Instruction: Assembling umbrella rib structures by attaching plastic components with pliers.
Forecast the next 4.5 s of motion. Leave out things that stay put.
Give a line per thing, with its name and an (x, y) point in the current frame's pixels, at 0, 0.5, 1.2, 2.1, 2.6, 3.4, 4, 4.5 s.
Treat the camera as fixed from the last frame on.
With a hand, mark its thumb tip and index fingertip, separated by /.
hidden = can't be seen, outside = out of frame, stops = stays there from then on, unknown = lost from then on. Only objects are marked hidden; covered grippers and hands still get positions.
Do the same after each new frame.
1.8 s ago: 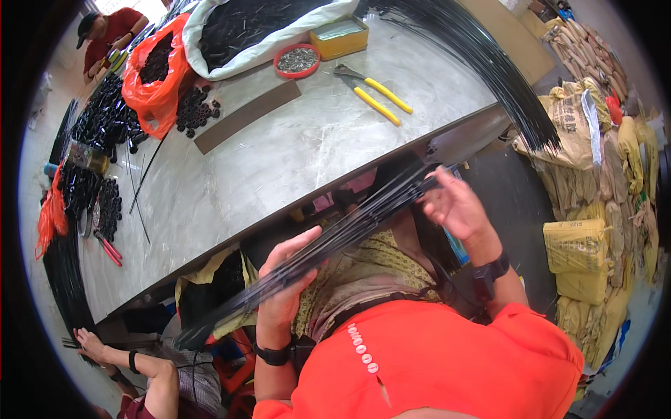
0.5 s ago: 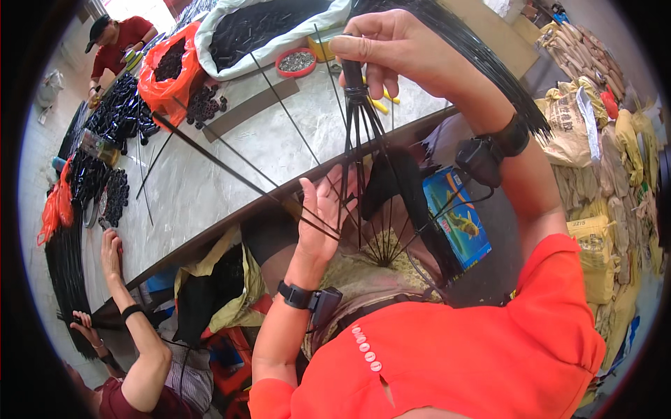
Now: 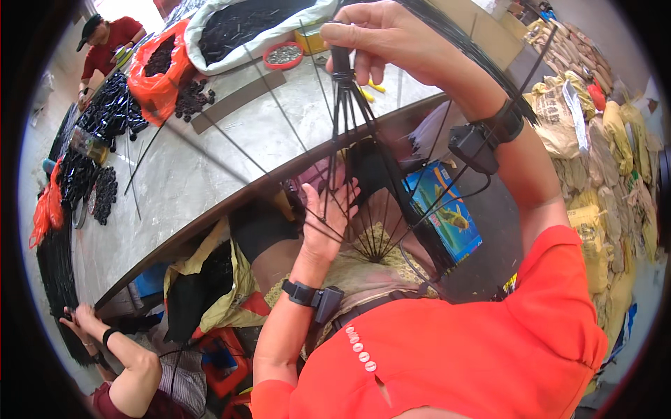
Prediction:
black umbrella rib frame with hub: (351, 157) (362, 159) (417, 183) (432, 230) (421, 226) hidden hidden hidden
left hand: (303, 183)/(345, 172) (314, 184)/(353, 175) (374, 182)/(378, 228) (391, 213)/(392, 200) (315, 215)/(314, 207) (269, 227)/(260, 214) (162, 221)/(179, 226) (199, 207)/(201, 211)
right hand: (324, 36)/(326, 48) (345, 18)/(349, 41) (552, 102)/(584, 72) (445, 249)/(452, 250) (442, 241)/(451, 230) (420, 294)/(421, 292) (411, 238)/(414, 244) (339, 206)/(341, 211)

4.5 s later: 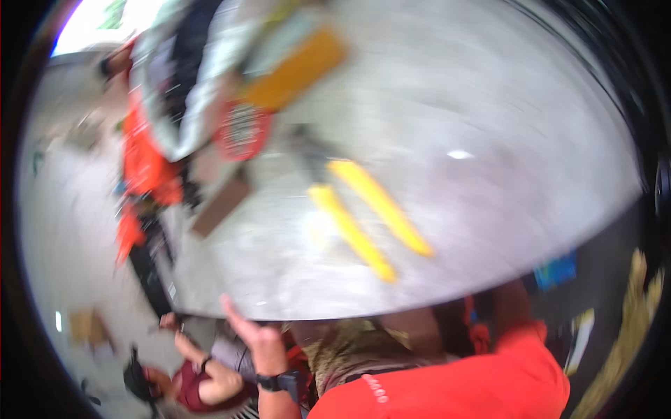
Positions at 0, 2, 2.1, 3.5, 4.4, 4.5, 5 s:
short thin black rod: (174, 235) (174, 235) (174, 235) (179, 223) (172, 265) stops
left hand: (229, 296)/(238, 280) (254, 303)/(293, 305) (260, 308)/(295, 312) (184, 208)/(184, 197) (201, 280)/(197, 278) (249, 317)/(248, 318) (345, 299)/(343, 287)
right hand: (416, 211)/(419, 216) (491, 229)/(489, 225) (485, 237)/(484, 231) (406, 306)/(410, 292) (425, 283)/(426, 266) (427, 281)/(432, 269) (523, 244)/(523, 239)

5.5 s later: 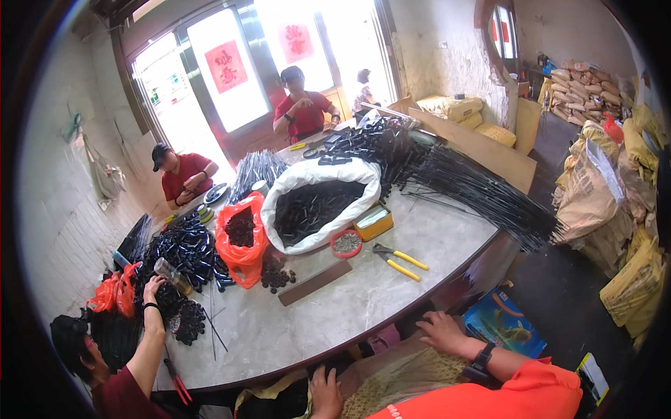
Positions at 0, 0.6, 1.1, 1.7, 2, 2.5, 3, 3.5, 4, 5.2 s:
bundle of black umbrella ribs: hidden hidden hidden hidden hidden hidden hidden hidden (477, 218) (450, 220)
left hand: (339, 381)/(334, 374) (299, 376)/(297, 378) (322, 383)/(315, 379) (344, 371)/(329, 362) (335, 368)/(323, 361) (309, 363)/(303, 356) (297, 357)/(297, 352) (324, 384)/(318, 377) (381, 365)/(383, 359) (415, 355)/(417, 350)
right hand: (423, 337)/(423, 321) (419, 318)/(426, 315) (421, 329)/(423, 312) (401, 332)/(404, 316) (405, 320)/(405, 308) (409, 311)/(408, 303) (405, 312)/(402, 303) (441, 314)/(446, 310) (482, 227)/(486, 224) (471, 220)/(479, 217)

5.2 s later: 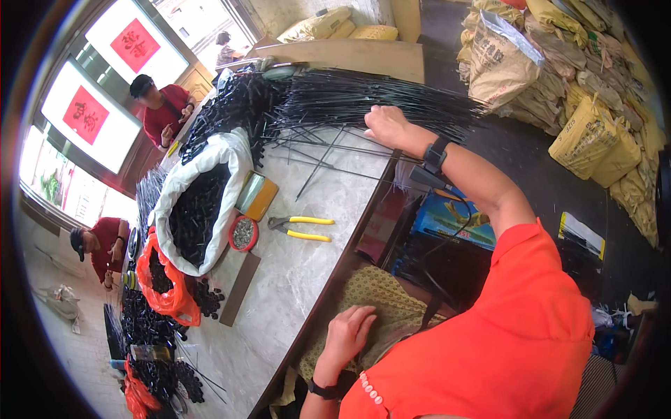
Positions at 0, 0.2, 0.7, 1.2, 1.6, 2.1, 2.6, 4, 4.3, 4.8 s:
bundle of black umbrella ribs: (341, 149) (340, 155) (342, 158) (347, 169) (352, 177) (350, 178) (344, 178) (368, 216) (344, 186) (253, 100)
left hand: (373, 316)/(372, 310) (386, 284)/(387, 274) (392, 202)/(393, 197) (381, 190)/(389, 186) (384, 183)/(396, 180) (384, 185)/(394, 182) (380, 191)/(394, 201) (430, 250)/(436, 261) (403, 235)/(416, 240) (311, 148)/(317, 142)
right hand: (365, 138)/(374, 130) (364, 145)/(370, 139) (371, 134)/(374, 123) (354, 161)/(361, 163) (361, 166)/(352, 168) (360, 143)/(354, 141) (346, 127)/(335, 118) (363, 212)/(357, 228) (327, 176)/(318, 194) (207, 91)/(216, 130)

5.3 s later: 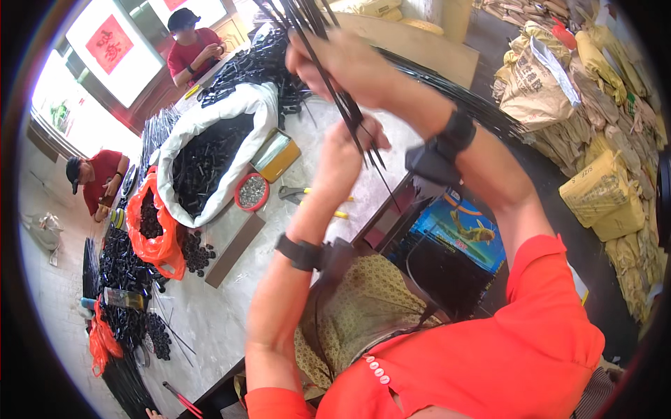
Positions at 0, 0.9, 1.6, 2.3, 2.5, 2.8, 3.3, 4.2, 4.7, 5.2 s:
bundle of black umbrella ribs: (327, 63) (317, 71) (224, 164) (231, 181) (228, 186) (242, 190) (253, 182) (325, 151) (272, 174) (232, 212)
left hand: (376, 119)/(381, 132) (329, 184)/(347, 194) (288, 282)/(294, 278) (277, 296)/(297, 291) (276, 296)/(290, 287) (273, 298)/(283, 289) (275, 294)/(284, 288) (182, 305)/(190, 296) (248, 283)/(265, 281) (270, 291)/(285, 283)
right hand: (295, 34)/(298, 72) (325, 75)/(287, 124) (283, 223)/(276, 201) (242, 228)/(231, 230) (238, 231)/(237, 231) (245, 227)/(246, 224) (253, 218)/(256, 221) (334, 142)/(329, 151) (269, 189)/(259, 200) (234, 231)/(224, 235)

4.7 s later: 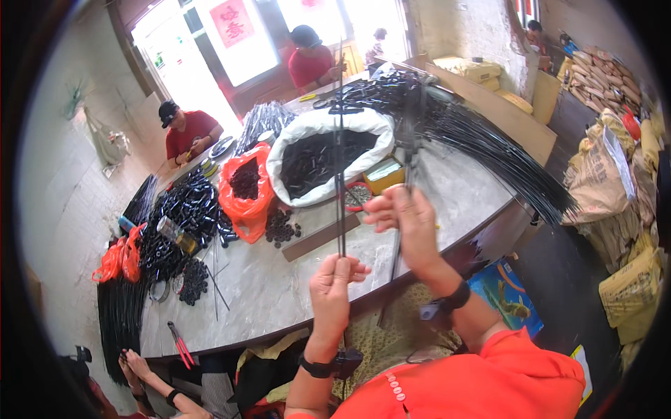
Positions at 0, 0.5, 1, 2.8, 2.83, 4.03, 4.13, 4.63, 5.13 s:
bundle of black umbrella ribs: (404, 178) (361, 194) (345, 208) (342, 220) (341, 220) (355, 206) (353, 206) (346, 212) (346, 234)
left hand: (344, 257)/(357, 261) (359, 270)/(372, 269) (360, 297)/(372, 292) (352, 277)/(369, 278) (352, 277)/(369, 278) (364, 291)/(380, 290) (365, 292)/(379, 287) (362, 279)/(369, 265) (363, 293)/(370, 285)
right hand: (402, 186)/(386, 194) (366, 205)/(347, 209) (339, 245)/(323, 246) (345, 218)/(346, 222) (345, 218)/(347, 222) (352, 208)/(331, 209) (349, 213)/(330, 209) (342, 230)/(325, 221) (362, 208)/(316, 236)

